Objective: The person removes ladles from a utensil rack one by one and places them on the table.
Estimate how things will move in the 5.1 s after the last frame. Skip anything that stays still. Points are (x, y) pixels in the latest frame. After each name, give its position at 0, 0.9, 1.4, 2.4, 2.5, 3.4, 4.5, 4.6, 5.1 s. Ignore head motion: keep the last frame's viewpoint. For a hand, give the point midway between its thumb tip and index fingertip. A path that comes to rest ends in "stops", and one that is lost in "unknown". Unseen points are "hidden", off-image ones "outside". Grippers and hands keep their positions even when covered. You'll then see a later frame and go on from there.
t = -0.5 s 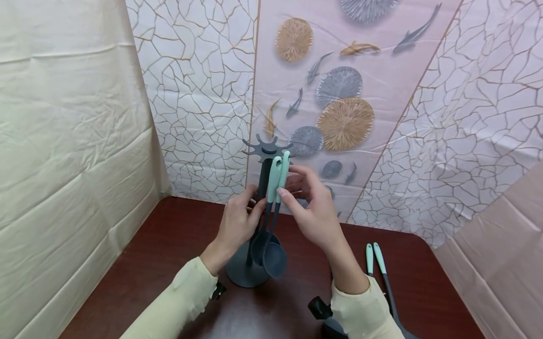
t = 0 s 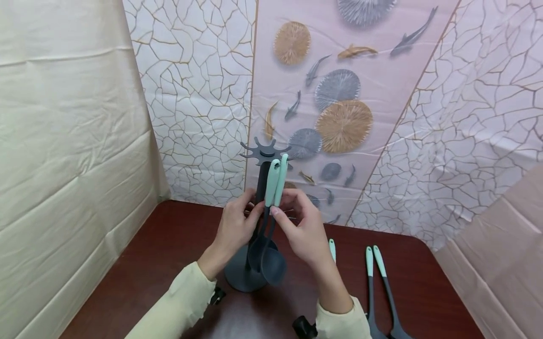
dark ladle with mint handle: (275, 217) (272, 219) (272, 219) (279, 218) (279, 218) (285, 218) (293, 217) stops
right hand: (279, 199) (274, 218) (275, 219) (282, 217) (283, 217) (288, 217) (296, 216) stops

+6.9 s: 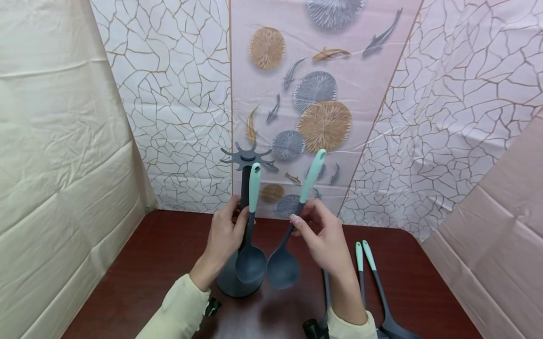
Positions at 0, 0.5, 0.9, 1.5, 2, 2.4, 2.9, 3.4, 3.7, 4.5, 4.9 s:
dark ladle with mint handle: (295, 218) (305, 217) (304, 216) (303, 211) (303, 215) (306, 216) (309, 217) (308, 219) (307, 224) (305, 234) (303, 240)
right hand: (300, 216) (309, 211) (310, 207) (308, 202) (308, 203) (312, 203) (316, 200) (315, 202) (312, 206) (310, 216) (308, 221)

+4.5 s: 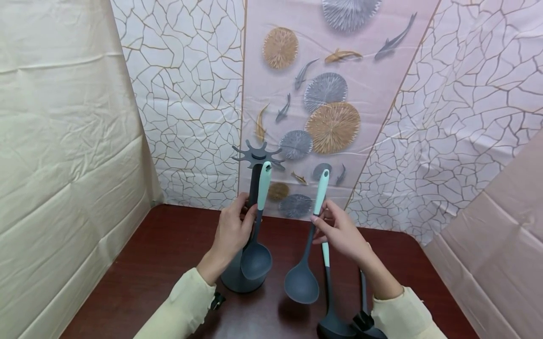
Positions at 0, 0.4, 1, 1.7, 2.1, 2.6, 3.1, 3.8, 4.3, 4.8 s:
dark ladle with mint handle: (311, 234) (309, 239) (309, 244) (307, 252) (305, 256) (305, 260) (305, 263) (304, 267) (302, 269) (302, 273)
right hand: (317, 216) (315, 221) (314, 225) (313, 233) (311, 235) (310, 239) (310, 243) (309, 246) (307, 250) (308, 253)

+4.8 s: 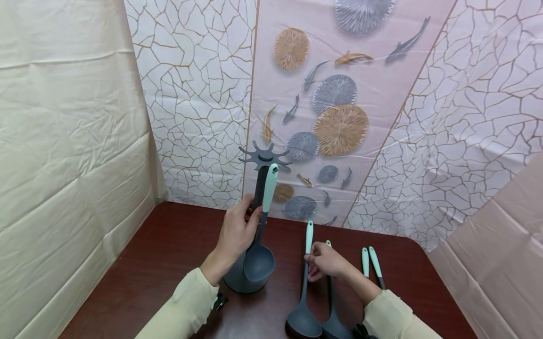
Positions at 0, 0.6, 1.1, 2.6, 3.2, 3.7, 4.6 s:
right hand: (312, 256) (309, 259) (309, 264) (309, 265) (309, 262) (307, 252) (296, 237)

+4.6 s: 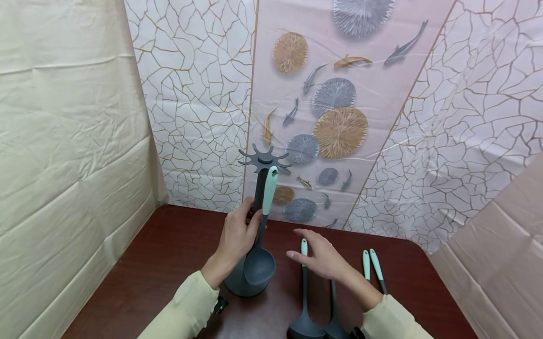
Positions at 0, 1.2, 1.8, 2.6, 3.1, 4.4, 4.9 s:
right hand: (296, 239) (293, 222) (292, 212) (284, 205) (275, 205) (270, 213) (272, 217)

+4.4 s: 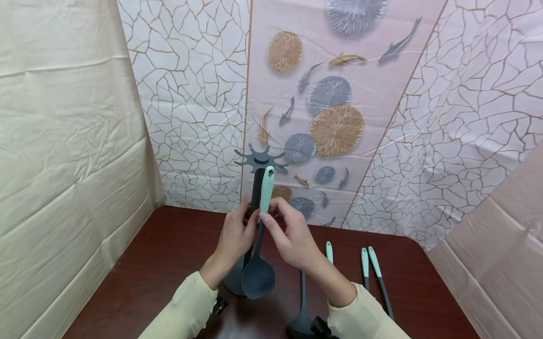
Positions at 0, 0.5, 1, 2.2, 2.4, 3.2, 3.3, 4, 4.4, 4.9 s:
dark ladle with mint handle: (261, 230) (264, 233) (264, 233) (264, 236) (264, 236) (265, 238) (264, 238) (267, 240) stops
right hand: (267, 212) (269, 216) (270, 216) (269, 219) (268, 219) (269, 223) (269, 222) (271, 223) stops

